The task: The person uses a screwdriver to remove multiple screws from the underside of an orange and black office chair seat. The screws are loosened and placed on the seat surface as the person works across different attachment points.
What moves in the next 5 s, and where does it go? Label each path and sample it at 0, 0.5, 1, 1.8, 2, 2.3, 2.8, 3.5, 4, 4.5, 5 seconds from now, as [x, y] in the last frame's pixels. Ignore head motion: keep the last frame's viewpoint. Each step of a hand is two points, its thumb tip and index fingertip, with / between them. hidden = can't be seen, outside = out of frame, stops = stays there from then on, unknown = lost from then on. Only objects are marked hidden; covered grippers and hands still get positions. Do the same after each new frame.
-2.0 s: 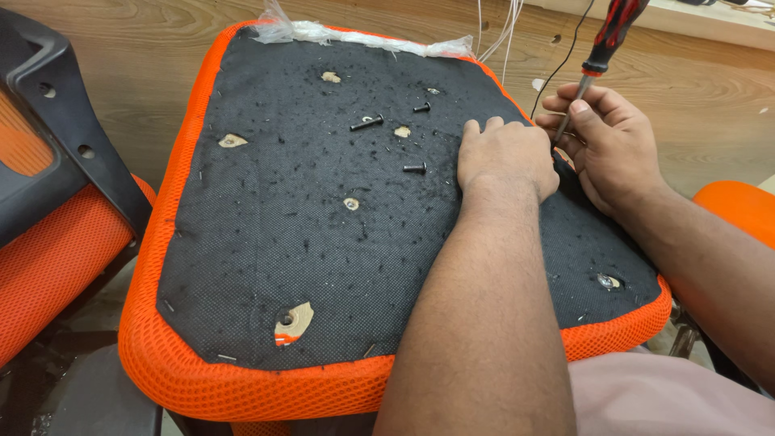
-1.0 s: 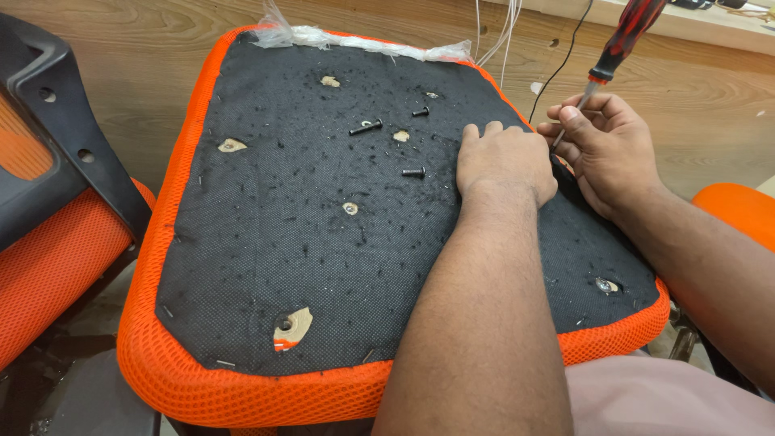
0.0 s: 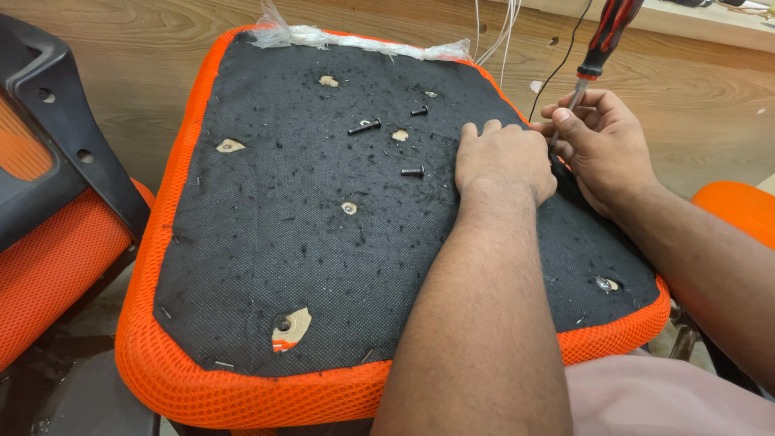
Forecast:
red and black screwdriver: [592, 64] [612, 70] [603, 69] [602, 69] [594, 67] [600, 69] [598, 70] [589, 69] [601, 71] [601, 71] [611, 75]

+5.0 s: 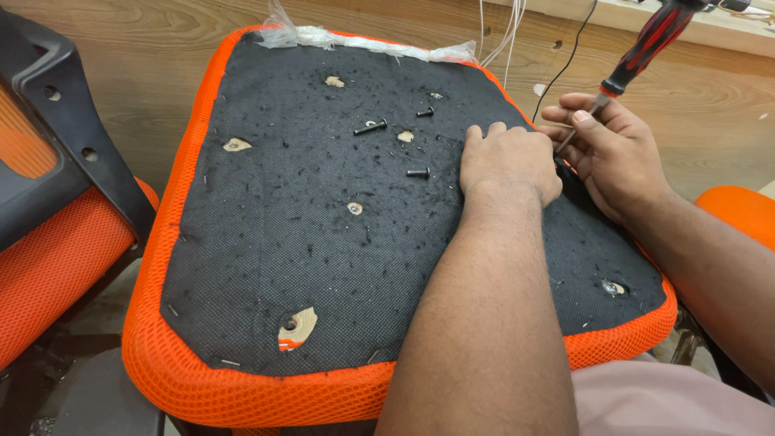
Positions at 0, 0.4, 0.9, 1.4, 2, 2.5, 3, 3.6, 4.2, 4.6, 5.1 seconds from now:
red and black screwdriver: [618, 79] [602, 76] [614, 78] [605, 76] [598, 76] [608, 78] [603, 77] stops
left hand: [540, 176]/[534, 167] [541, 175]/[536, 164] [542, 174]/[536, 162] [541, 175]/[537, 164] [542, 172]/[537, 166] [541, 173]/[538, 165] [542, 174]/[537, 166] [542, 175]/[535, 165] [541, 172]/[537, 165] [540, 174]/[538, 164] [546, 159]/[544, 153]
right hand: [582, 113]/[569, 104] [573, 115]/[565, 110] [577, 119]/[570, 106] [573, 121]/[571, 109] [565, 130]/[569, 116] [573, 122]/[571, 112] [575, 122]/[567, 112] [574, 119]/[564, 114] stops

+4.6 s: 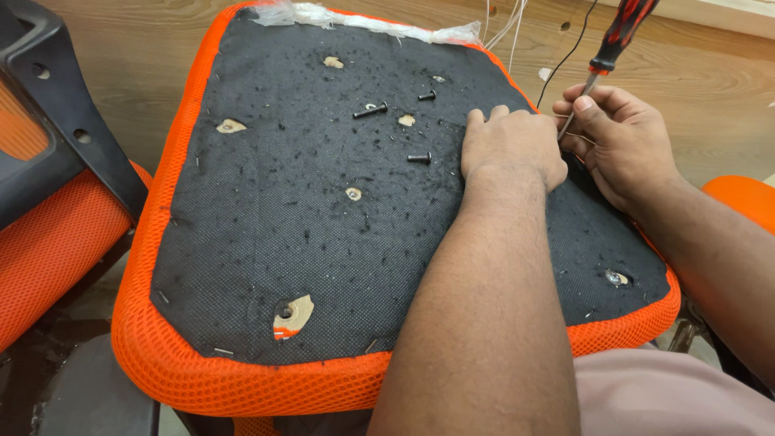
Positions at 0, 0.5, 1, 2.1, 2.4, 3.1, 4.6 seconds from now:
red and black screwdriver: [604, 58] [607, 58] [606, 57] [620, 54] [606, 58] stops
left hand: [543, 161]/[541, 152] [550, 146]/[547, 140] [548, 133]/[545, 132] [549, 133]/[547, 131] [548, 136]/[547, 133] stops
right hand: [583, 101]/[573, 96] [583, 101]/[574, 97] [629, 50]/[593, 44] [612, 60]/[607, 49] [620, 52]/[606, 26] [615, 58]/[606, 33] [613, 69]/[606, 35]

